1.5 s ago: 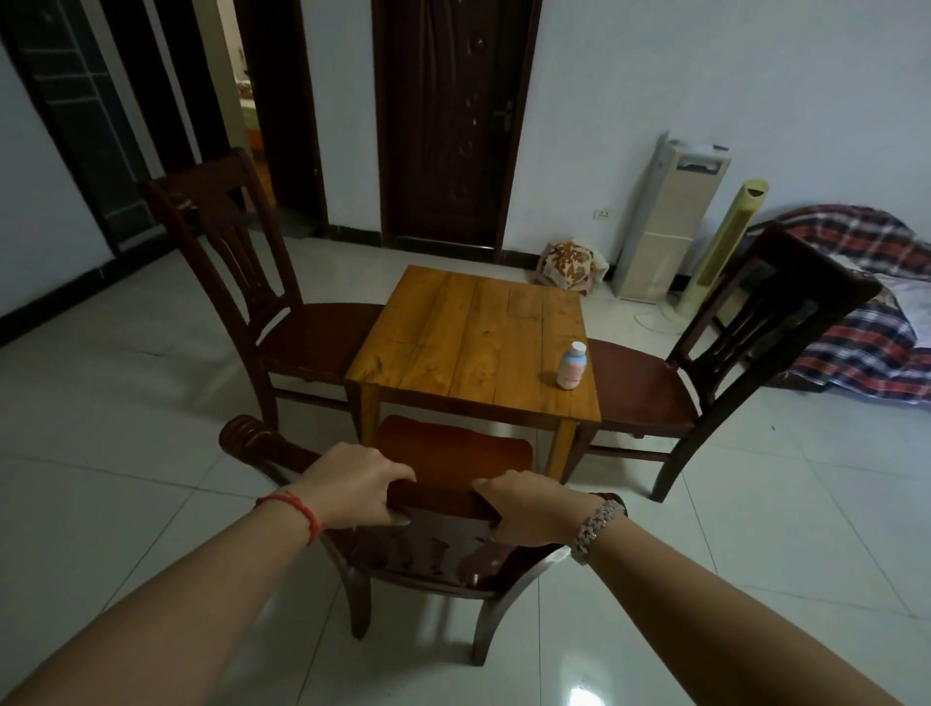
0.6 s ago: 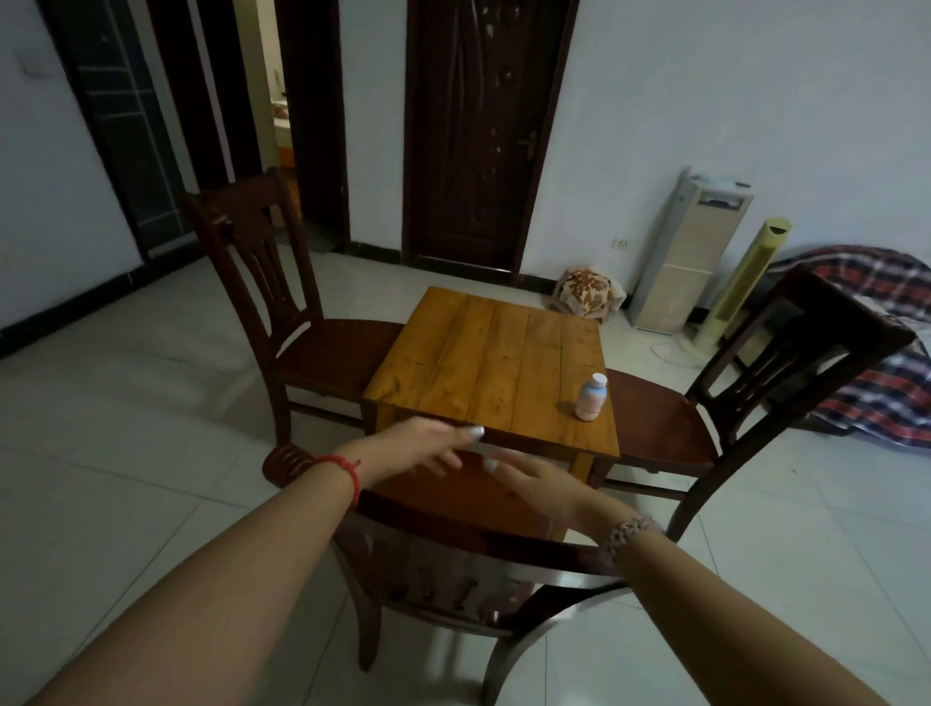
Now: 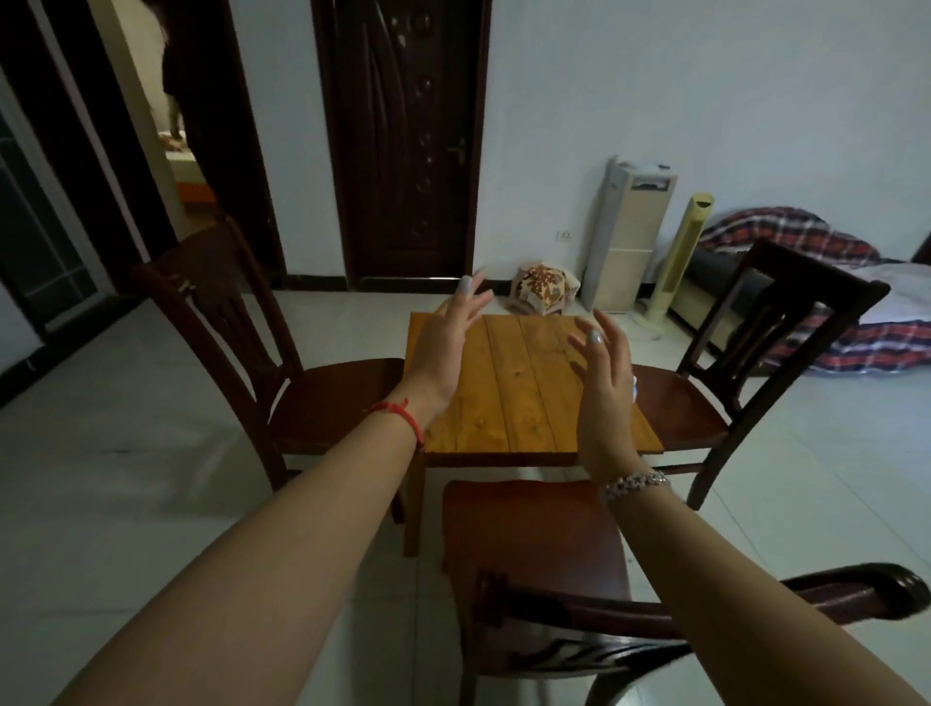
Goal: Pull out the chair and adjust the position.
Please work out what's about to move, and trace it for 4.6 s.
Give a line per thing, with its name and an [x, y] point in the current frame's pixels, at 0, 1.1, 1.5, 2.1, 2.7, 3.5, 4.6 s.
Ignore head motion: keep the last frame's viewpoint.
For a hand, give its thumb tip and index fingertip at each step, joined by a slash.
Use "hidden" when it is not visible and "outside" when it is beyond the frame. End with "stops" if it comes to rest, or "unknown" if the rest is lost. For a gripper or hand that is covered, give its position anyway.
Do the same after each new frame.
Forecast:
dark wooden chair: [276, 386] [276, 386] [276, 386] [276, 386] [276, 386] [291, 371] [297, 369]
left hand: [462, 279]/[483, 268] [295, 183]/[320, 175] [286, 174]/[309, 166] [228, 156]/[270, 159] [135, 200]/[199, 201] [197, 255]/[214, 242] [201, 252]/[215, 249]
right hand: [591, 332]/[588, 307] [370, 212]/[401, 198] [312, 200]/[353, 201] [222, 182]/[256, 177] [147, 195]/[154, 176] [175, 267]/[199, 251] [183, 261]/[194, 261]

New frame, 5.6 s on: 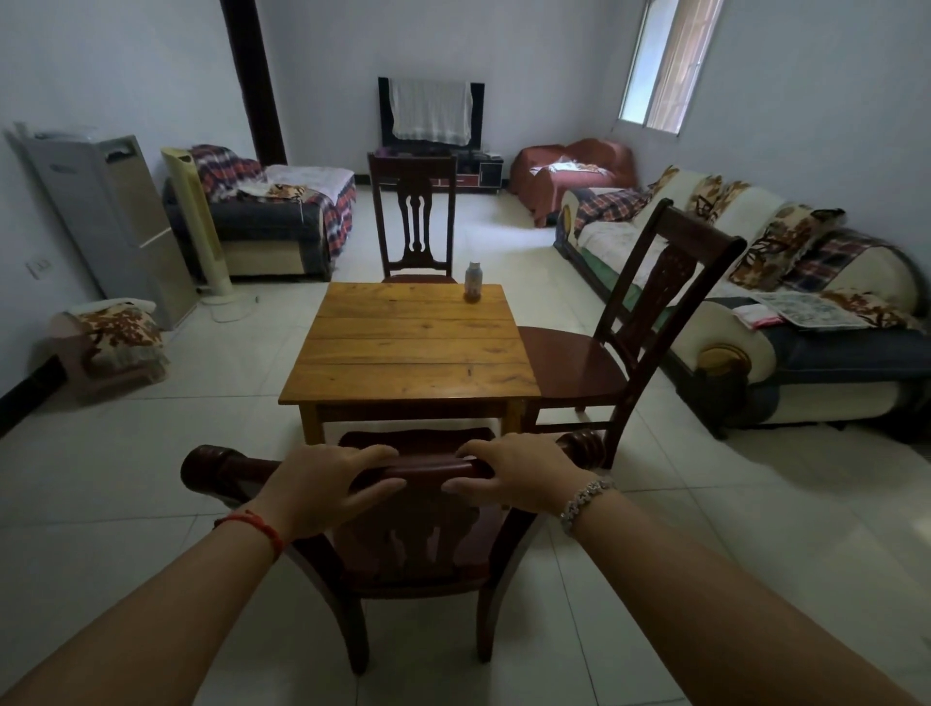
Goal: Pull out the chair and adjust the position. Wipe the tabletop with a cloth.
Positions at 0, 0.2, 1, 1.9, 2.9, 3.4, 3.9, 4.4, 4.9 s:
dark wooden chair: [415, 531] [433, 497] stops
white cloth with pink trim: [756, 314] [756, 314] [756, 314] [756, 314] [756, 314] [756, 314] [754, 314] [765, 303] [804, 241]
left hand: [395, 488]/[404, 439] [400, 398]/[404, 402] [763, 172]/[745, 173] [898, 184]/[896, 177] [846, 229]/[838, 224] [771, 293]/[767, 288] [750, 311]/[740, 310] [772, 291]/[770, 289] [794, 222]/[792, 218]
right hand: [445, 479]/[457, 450] [458, 427]/[453, 416] [856, 242]/[850, 213] outside [902, 238]/[901, 230] [801, 283]/[808, 272] [763, 309]/[771, 295] [770, 305]/[773, 299] [808, 238]/[812, 237]

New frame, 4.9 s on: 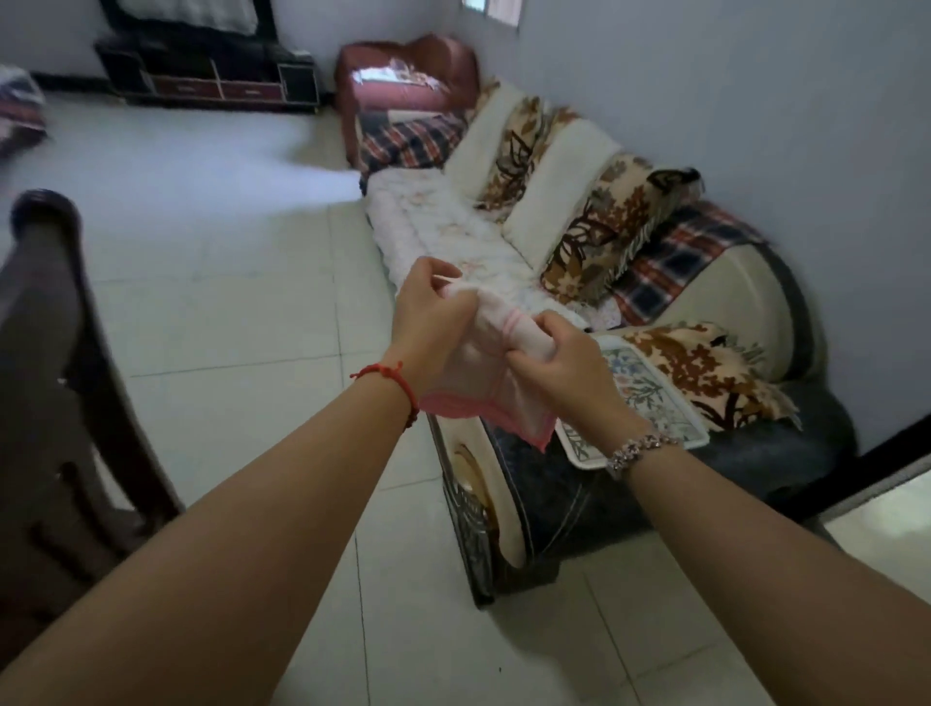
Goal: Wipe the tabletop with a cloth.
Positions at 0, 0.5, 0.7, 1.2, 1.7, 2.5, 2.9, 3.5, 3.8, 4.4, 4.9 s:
white cloth with pink trim: [487, 364] hidden hidden hidden hidden outside outside outside outside outside outside

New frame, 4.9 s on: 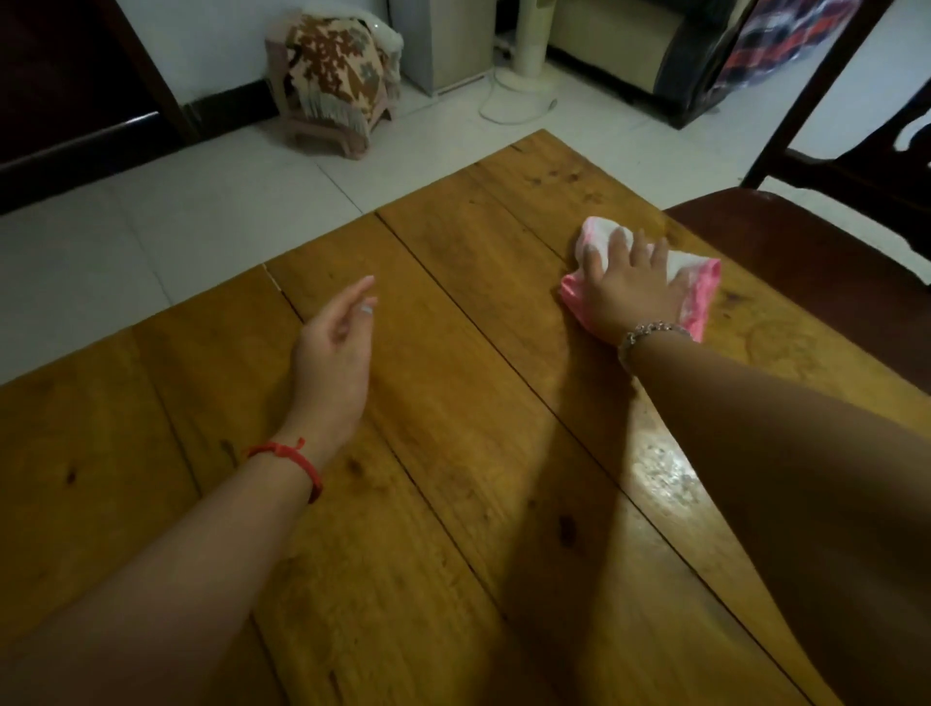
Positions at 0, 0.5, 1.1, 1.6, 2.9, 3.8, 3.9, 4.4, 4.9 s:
white cloth with pink trim: [640, 284] [441, 301] [282, 496] [430, 629] outside outside outside [921, 669] [618, 384]
left hand: [365, 298]/[372, 264] [263, 341]/[255, 298] [123, 406]/[123, 366] [202, 560]/[206, 495] [331, 580]/[333, 516] [677, 577]/[668, 519] [700, 561]/[690, 505] [708, 435]/[699, 397] [477, 317]/[479, 286]
right hand: [566, 271]/[604, 232] [367, 299]/[382, 248] [171, 536]/[176, 461] [343, 667]/[368, 541] outside outside outside [842, 657]/[796, 553] [561, 361]/[563, 325]

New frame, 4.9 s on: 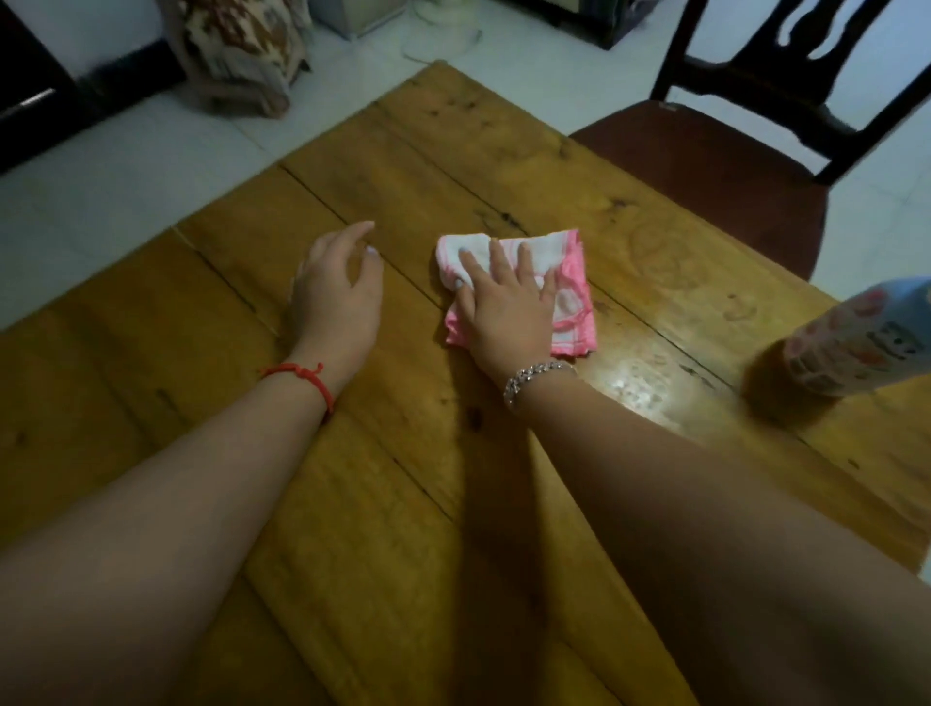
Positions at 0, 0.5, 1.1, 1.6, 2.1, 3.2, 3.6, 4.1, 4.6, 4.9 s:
white cloth with pink trim: [516, 291] [324, 332] [421, 435] [814, 519] [918, 507] [724, 412] [704, 464] [694, 468] [670, 454] [614, 508]
small blue and white bottle: [866, 339] [866, 339] [866, 339] [866, 339] [888, 326] [766, 229] [823, 274] [824, 289] stops
left hand: [367, 241]/[370, 214] [183, 287]/[196, 264] [251, 302]/[264, 272] [755, 302]/[731, 253] outside/[922, 244] [823, 242]/[778, 176] [880, 293]/[840, 220] [849, 321]/[808, 225] [619, 322]/[596, 286] [535, 383]/[526, 349]
right hand: [461, 276]/[463, 246] [246, 345]/[241, 305] [360, 466]/[360, 400] [753, 516]/[745, 437] [862, 495]/[861, 430] [652, 418]/[646, 375] [622, 481]/[601, 442] [609, 476]/[591, 445] [603, 462]/[598, 408] [547, 518]/[546, 458]

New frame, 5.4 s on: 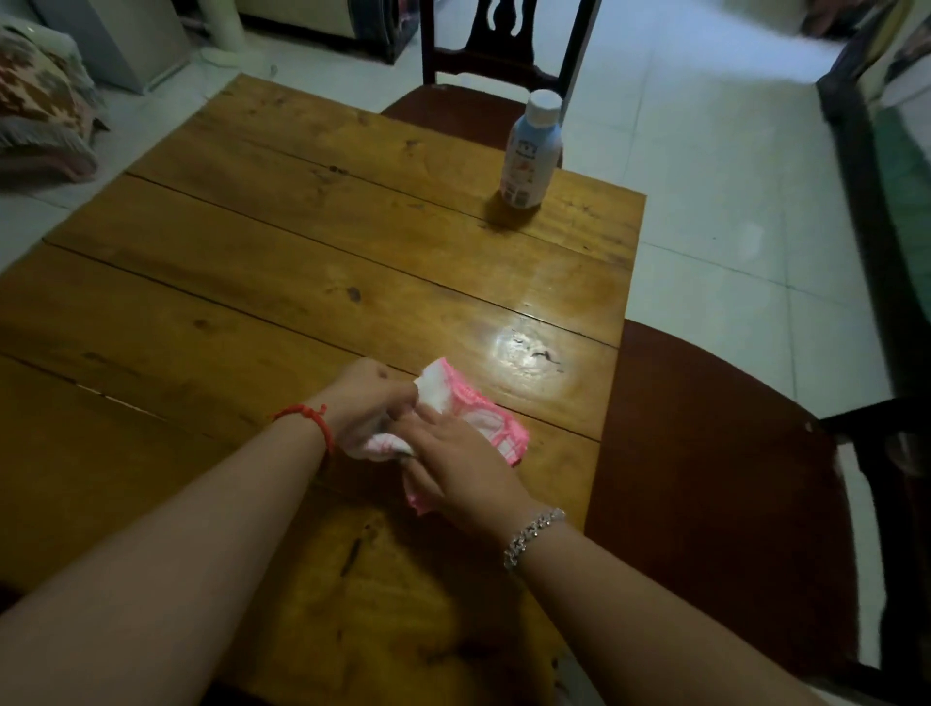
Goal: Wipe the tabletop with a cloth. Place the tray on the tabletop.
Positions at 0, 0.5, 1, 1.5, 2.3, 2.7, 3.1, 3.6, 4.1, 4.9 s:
white cloth with pink trim: [441, 429] outside hidden hidden outside outside outside stops
left hand: [412, 396]/[405, 400] [867, 623]/[854, 657] unknown
right hand: [400, 450]/[383, 420] outside/[885, 696] unknown

